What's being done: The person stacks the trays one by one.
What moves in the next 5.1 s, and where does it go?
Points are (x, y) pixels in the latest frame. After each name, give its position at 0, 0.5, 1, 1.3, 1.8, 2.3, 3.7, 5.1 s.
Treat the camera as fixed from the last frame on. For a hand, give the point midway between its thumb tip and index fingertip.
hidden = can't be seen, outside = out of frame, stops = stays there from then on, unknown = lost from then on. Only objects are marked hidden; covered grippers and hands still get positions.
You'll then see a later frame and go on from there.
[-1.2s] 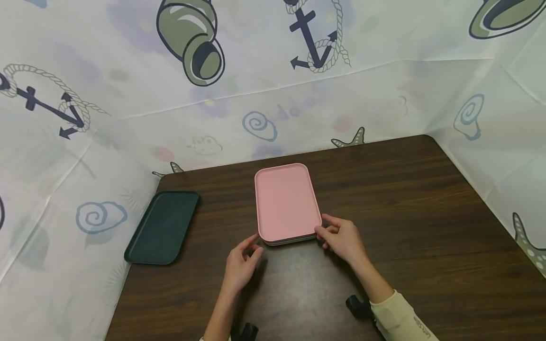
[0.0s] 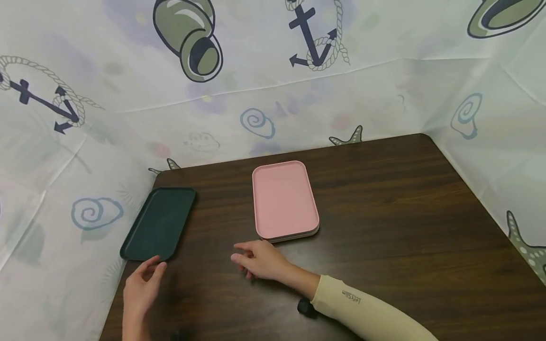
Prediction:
dark green tray: (159, 224) (159, 224) (159, 224) (160, 224) (164, 226) (172, 234) (185, 243) (207, 209)
left hand: (154, 257) (114, 261) (115, 252) (115, 253) (124, 257) (135, 270) (160, 287) (180, 254)
right hand: (225, 251) (210, 252) (209, 248) (210, 250) (210, 250) (203, 250) (212, 245) (239, 219)

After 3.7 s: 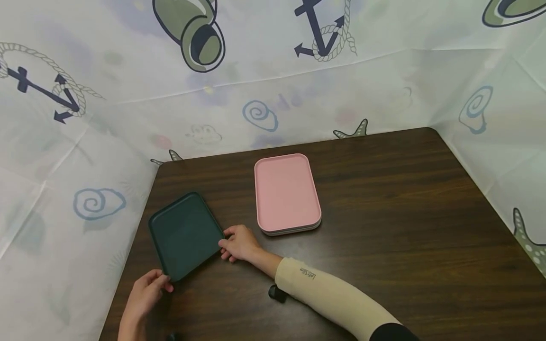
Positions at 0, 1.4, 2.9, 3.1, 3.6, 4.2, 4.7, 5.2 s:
dark green tray: (187, 236) (209, 202) (278, 185) (282, 187) (285, 191) stops
left hand: (162, 277) (182, 247) (242, 220) (245, 221) (247, 225) stops
right hand: (214, 238) (241, 213) (302, 208) (305, 209) (310, 213) stops

